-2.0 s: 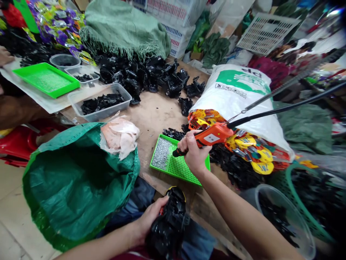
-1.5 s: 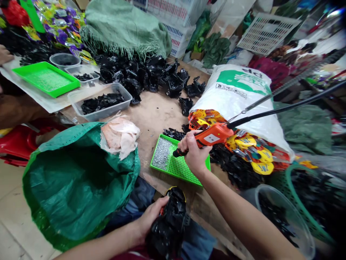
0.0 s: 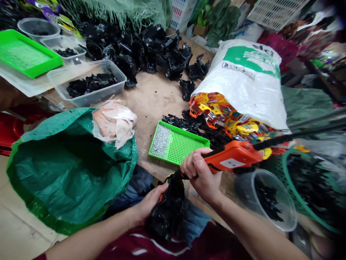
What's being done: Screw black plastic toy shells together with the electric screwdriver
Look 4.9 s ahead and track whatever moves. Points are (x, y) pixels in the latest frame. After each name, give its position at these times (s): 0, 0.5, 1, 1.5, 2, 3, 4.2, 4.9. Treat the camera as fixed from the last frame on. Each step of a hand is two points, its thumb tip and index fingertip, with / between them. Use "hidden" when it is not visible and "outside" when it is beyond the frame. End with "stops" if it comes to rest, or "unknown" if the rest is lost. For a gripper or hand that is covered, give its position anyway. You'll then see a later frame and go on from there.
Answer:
orange electric screwdriver: (223, 159) (252, 142) (217, 120) (211, 121) (230, 124) (242, 193) (251, 178) (214, 119)
left hand: (169, 183)/(174, 196) (169, 184)/(176, 200) (168, 183)/(177, 200) (168, 183)/(179, 202) (166, 184)/(177, 203) (168, 185)/(173, 195) (167, 185)/(173, 198) (168, 184)/(177, 200)
right hand: (194, 155)/(197, 160) (210, 135)/(211, 138) (195, 116)/(196, 120) (190, 118)/(192, 120) (202, 118)/(204, 122) (202, 180)/(205, 188) (203, 166)/(205, 169) (193, 115)/(195, 118)

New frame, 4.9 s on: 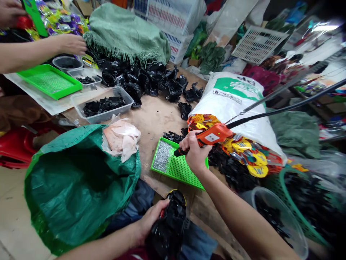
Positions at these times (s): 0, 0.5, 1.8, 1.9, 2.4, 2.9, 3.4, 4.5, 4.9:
orange electric screwdriver: (209, 137) (208, 138) (239, 154) (256, 175) (241, 219) (233, 216) (224, 216) (208, 135) (206, 135)
left hand: (171, 197)/(180, 216) (170, 197)/(180, 217) (168, 200)/(179, 220) (169, 200)/(177, 218) (170, 200)/(177, 214) (171, 200)/(174, 214) (171, 199)/(176, 210) (169, 198)/(182, 221) (169, 199)/(180, 222)
right hand: (191, 134)/(193, 136) (189, 134)/(192, 136) (214, 146)/(215, 151) (219, 161)/(219, 167) (203, 201)/(206, 209) (199, 201)/(200, 208) (192, 201)/(195, 211) (192, 132)/(193, 135) (190, 132)/(192, 135)

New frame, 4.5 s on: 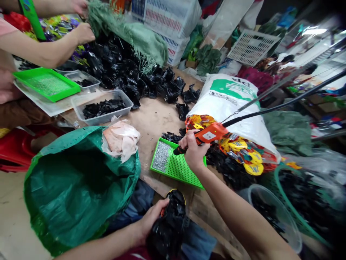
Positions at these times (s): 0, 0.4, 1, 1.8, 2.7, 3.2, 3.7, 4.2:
orange electric screwdriver: (205, 135) (203, 135) (207, 137) (238, 215) (279, 215) (302, 215) (282, 172) (230, 121)
black toy car assembly with yellow trim: (169, 223) (169, 223) (169, 225) (170, 224) (170, 226) (167, 225) (166, 221) (157, 222)
left hand: (168, 197)/(181, 219) (168, 198)/(180, 221) (168, 198)/(179, 218) (170, 199)/(175, 213) (170, 200)/(176, 213) (167, 201)/(180, 220) (161, 196)/(181, 216) (148, 193)/(170, 205)
right hand: (190, 132)/(191, 135) (187, 132)/(189, 135) (190, 133)/(191, 136) (206, 201)/(206, 207) unknown

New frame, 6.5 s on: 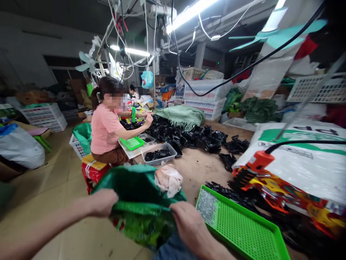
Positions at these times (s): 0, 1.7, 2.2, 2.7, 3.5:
open green woven sack: (139, 201) (150, 191) stops
black plastic toy shell: (228, 161) (228, 161) (223, 157) (208, 182) outside
left hand: (106, 214)/(109, 215) (219, 158)/(214, 156) (230, 159)/(225, 160) (211, 181)/(207, 183) outside

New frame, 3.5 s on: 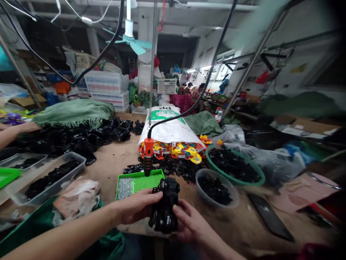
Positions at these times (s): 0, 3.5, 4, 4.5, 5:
black plastic toy shell: (165, 205) hidden (167, 194) (159, 199) (157, 195)

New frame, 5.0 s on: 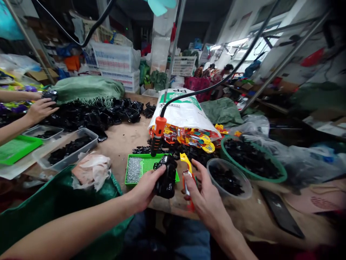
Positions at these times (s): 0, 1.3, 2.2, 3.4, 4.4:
black plastic toy shell: (166, 176) (189, 190) (192, 194) (179, 182) hidden
yellow and orange toy car body: (187, 179) (203, 185) (205, 188) (190, 181) hidden
left hand: (167, 166)/(172, 172) (191, 204)/(181, 175) (187, 201)/(183, 178) (191, 191)/(180, 172) (162, 192)/(164, 179)
right hand: (187, 174)/(191, 161) (202, 188)/(196, 185) (202, 187)/(197, 184) (199, 202)/(186, 199) unknown

